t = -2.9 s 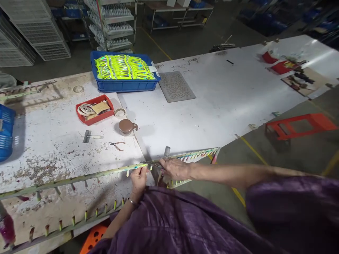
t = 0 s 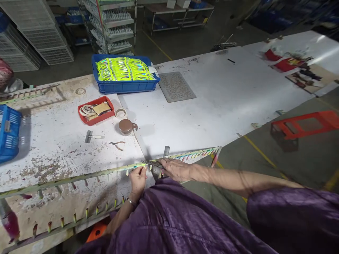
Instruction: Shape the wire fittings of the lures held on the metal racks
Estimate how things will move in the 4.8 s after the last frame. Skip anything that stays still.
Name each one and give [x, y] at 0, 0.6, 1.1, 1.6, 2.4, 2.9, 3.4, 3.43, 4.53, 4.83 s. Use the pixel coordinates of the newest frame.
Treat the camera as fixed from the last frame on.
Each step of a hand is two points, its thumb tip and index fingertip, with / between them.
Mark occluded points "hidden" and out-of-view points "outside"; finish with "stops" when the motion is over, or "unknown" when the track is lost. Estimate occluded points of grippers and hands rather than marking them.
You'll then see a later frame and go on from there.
dark long-nose pliers: hidden [157, 165] [158, 162] [159, 159] [155, 155] [156, 156] [157, 153] [157, 153] [157, 155] [159, 156]
left hand: [145, 167]/[147, 170] [145, 167]/[147, 170] [147, 168]/[149, 173] [147, 169]/[149, 172] [147, 169]/[149, 174] [148, 170]/[150, 176] [149, 171]/[152, 175] stops

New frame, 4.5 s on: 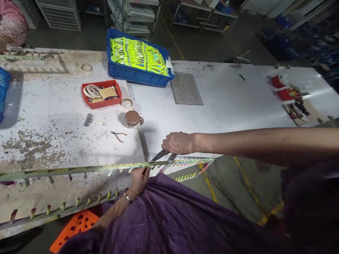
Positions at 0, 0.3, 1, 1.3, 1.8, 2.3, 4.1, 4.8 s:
right hand: [170, 147]/[170, 149] [174, 163]/[179, 157] [169, 145]/[168, 146] [168, 143]/[167, 145] [165, 143]/[164, 145] [163, 143]/[163, 144] unknown

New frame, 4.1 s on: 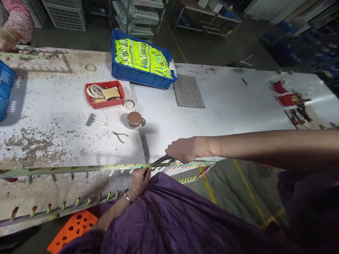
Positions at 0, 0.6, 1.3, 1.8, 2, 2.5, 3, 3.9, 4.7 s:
dark long-nose pliers: hidden [162, 156] [161, 156] [169, 159] [171, 158] [163, 157] [163, 158] [163, 158] [167, 161]

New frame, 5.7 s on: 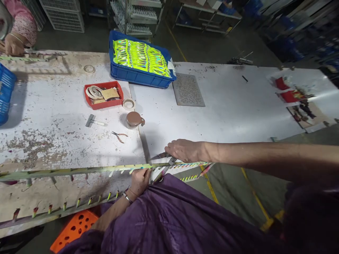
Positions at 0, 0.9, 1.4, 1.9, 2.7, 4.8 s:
dark long-nose pliers: [162, 155] [160, 144] stops
long metal rack of lures: [163, 171] [163, 172] [163, 172] [162, 172] [155, 169] [155, 172]
left hand: [148, 170]/[150, 174] [147, 169]/[150, 172] [148, 169]/[149, 175] [148, 169]/[149, 173] [138, 161]/[140, 161] [112, 207]/[116, 204]
right hand: [174, 153]/[172, 154] [154, 163]/[150, 165] [151, 165]/[152, 166] [151, 163]/[150, 164] [142, 155]/[141, 156] [150, 197]/[148, 199]

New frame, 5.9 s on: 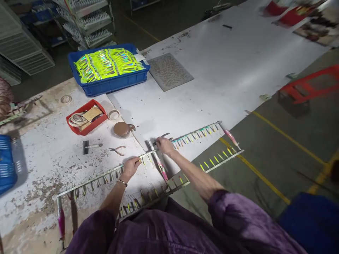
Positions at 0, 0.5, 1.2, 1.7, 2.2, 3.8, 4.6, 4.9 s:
dark long-nose pliers: [164, 138] [156, 137] [153, 170] [149, 167] [148, 168] [149, 169] [151, 165] [152, 164]
right hand: [155, 146]/[154, 146] [157, 139]/[156, 136] [154, 182]/[154, 178] [150, 177]/[149, 174] [146, 177]/[149, 173] [149, 177]/[151, 178] unknown

